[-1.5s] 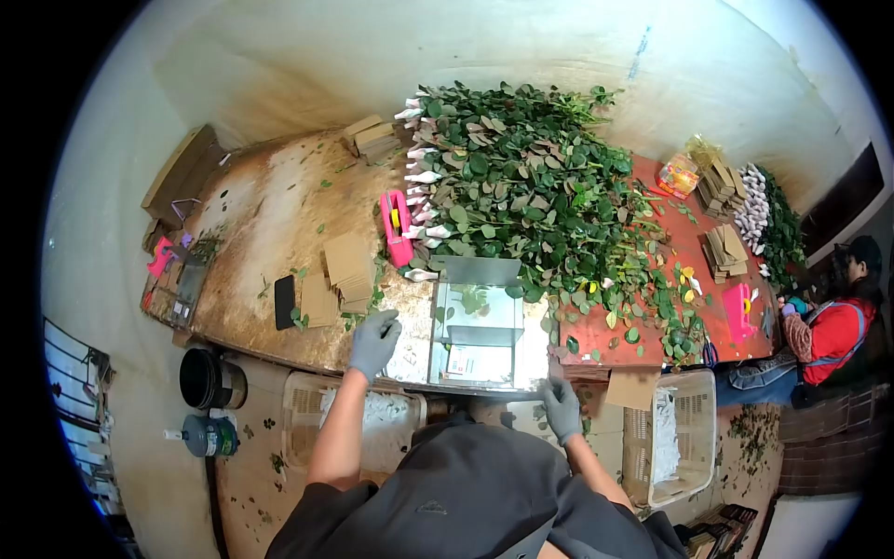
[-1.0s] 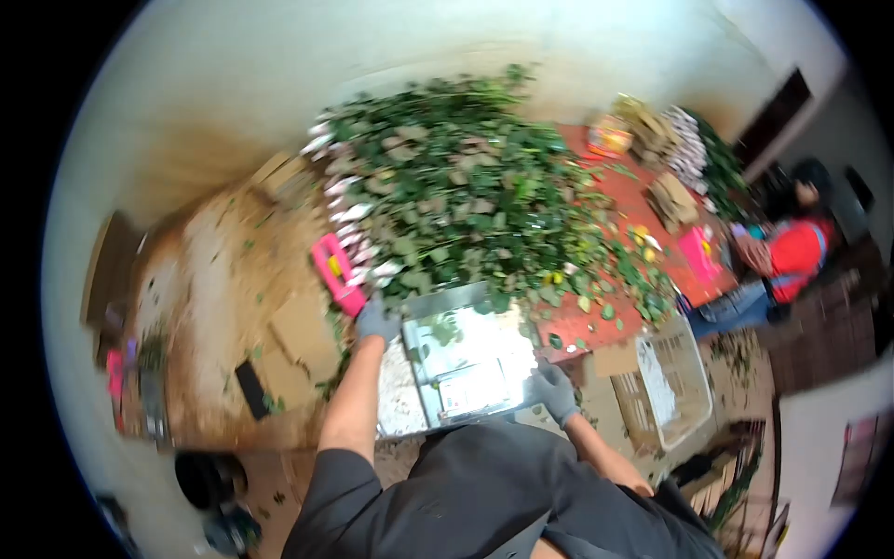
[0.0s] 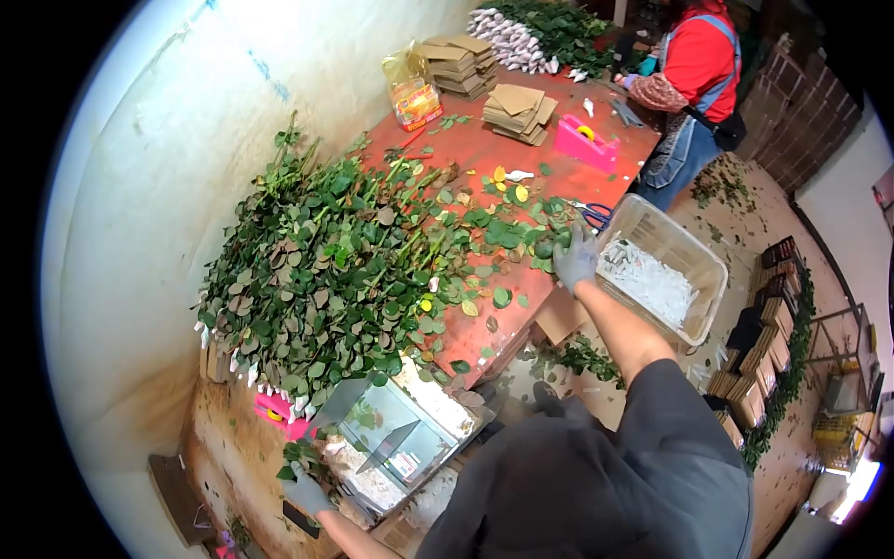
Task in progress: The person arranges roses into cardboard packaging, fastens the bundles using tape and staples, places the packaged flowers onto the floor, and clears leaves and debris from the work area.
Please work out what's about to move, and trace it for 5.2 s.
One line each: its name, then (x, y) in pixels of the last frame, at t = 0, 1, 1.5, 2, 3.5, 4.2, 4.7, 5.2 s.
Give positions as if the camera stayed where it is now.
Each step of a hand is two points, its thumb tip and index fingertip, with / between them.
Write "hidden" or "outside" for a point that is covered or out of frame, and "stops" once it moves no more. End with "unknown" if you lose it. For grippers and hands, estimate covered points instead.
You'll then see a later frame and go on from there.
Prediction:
pile of loose green leaves: (514, 231) (476, 274) (426, 312) (436, 339) (460, 332) (472, 353) (556, 396) (556, 396)
left hand: (294, 462)/(295, 462) (385, 330)/(374, 319) (347, 305)/(343, 290) (348, 309)/(348, 294) (399, 334)/(379, 333) (462, 346)/(436, 339) (432, 355)/(405, 344) (485, 395)/(463, 379)
right hand: (556, 247)/(574, 225) (503, 195)/(519, 179) (400, 257)/(401, 238) (403, 330)/(394, 315) (534, 232)/(536, 211) (461, 315)/(458, 309) (445, 304)/(445, 293) (465, 378)/(460, 367)

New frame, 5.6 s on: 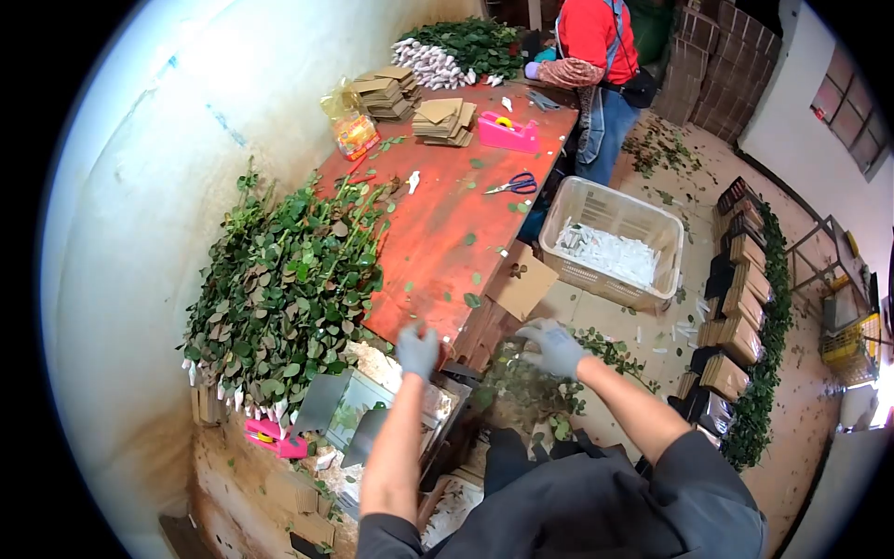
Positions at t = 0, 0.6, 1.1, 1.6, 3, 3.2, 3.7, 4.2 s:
left hand: (433, 329)/(427, 327) (497, 343)/(495, 337) (551, 369)/(561, 376) (543, 394)/(546, 395) (499, 426)/(497, 410) (473, 439)/(473, 425) (418, 435)/(420, 424) (377, 409)/(355, 370)
right hand: (525, 359)/(522, 337) (625, 321)/(570, 322) (609, 386)/(566, 343) (633, 339)/(583, 331) (552, 359)/(556, 341) (527, 348)/(531, 332) (463, 342)/(467, 323) (457, 325)/(459, 315)

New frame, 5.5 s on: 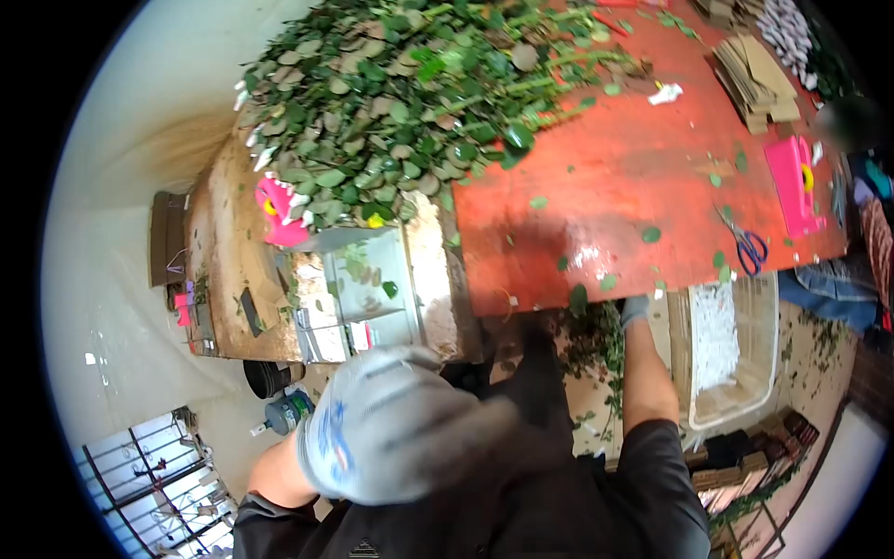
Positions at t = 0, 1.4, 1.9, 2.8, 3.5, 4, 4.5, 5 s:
bunch of leafy rose stems: hidden (385, 113) (400, 97) (356, 158) hidden hidden hidden hidden
left hand: (453, 445)/(479, 417) (333, 170)/(339, 153) (332, 180)/(324, 141) (269, 267)/(269, 239) (279, 382)/(280, 357) (338, 447)/(338, 425) (399, 445)/(402, 425) (415, 425)/(416, 412)
right hand: (633, 275)/(627, 267) (525, 393)/(531, 393) (536, 370)/(536, 375) (525, 368)/(533, 360) (501, 424)/(509, 420) (520, 412)/(524, 406) (500, 419)/(503, 414) (476, 391)/(476, 381)

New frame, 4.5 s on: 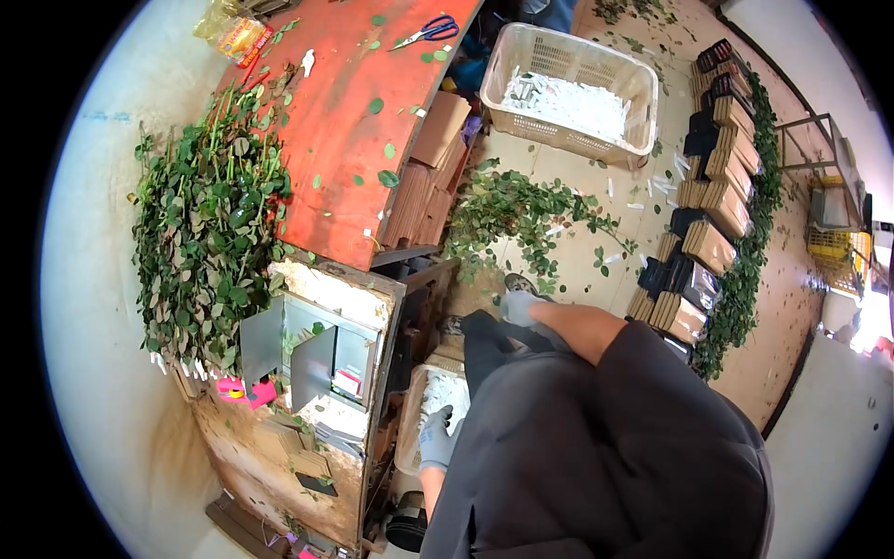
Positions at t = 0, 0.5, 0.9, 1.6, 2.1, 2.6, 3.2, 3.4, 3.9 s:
black packaging sheet: hidden hidden hidden hidden hidden hidden (399, 387) (416, 375) (452, 382)
left hand: (461, 420)/(447, 406) (471, 402)/(463, 394) (463, 412)/(456, 404) (457, 402)/(451, 393) (435, 395)/(423, 392) (390, 383)/(380, 387) (410, 406)/(412, 396) (442, 408)/(442, 400) (521, 364)/(515, 346)
right hand: (507, 318)/(507, 315) (463, 323)/(457, 320) (420, 304)/(416, 297) (466, 357)/(466, 351) (518, 349)/(519, 342) (546, 341)/(547, 336) (499, 349)/(500, 341) (479, 367)/(474, 358) (554, 375)/(535, 330)

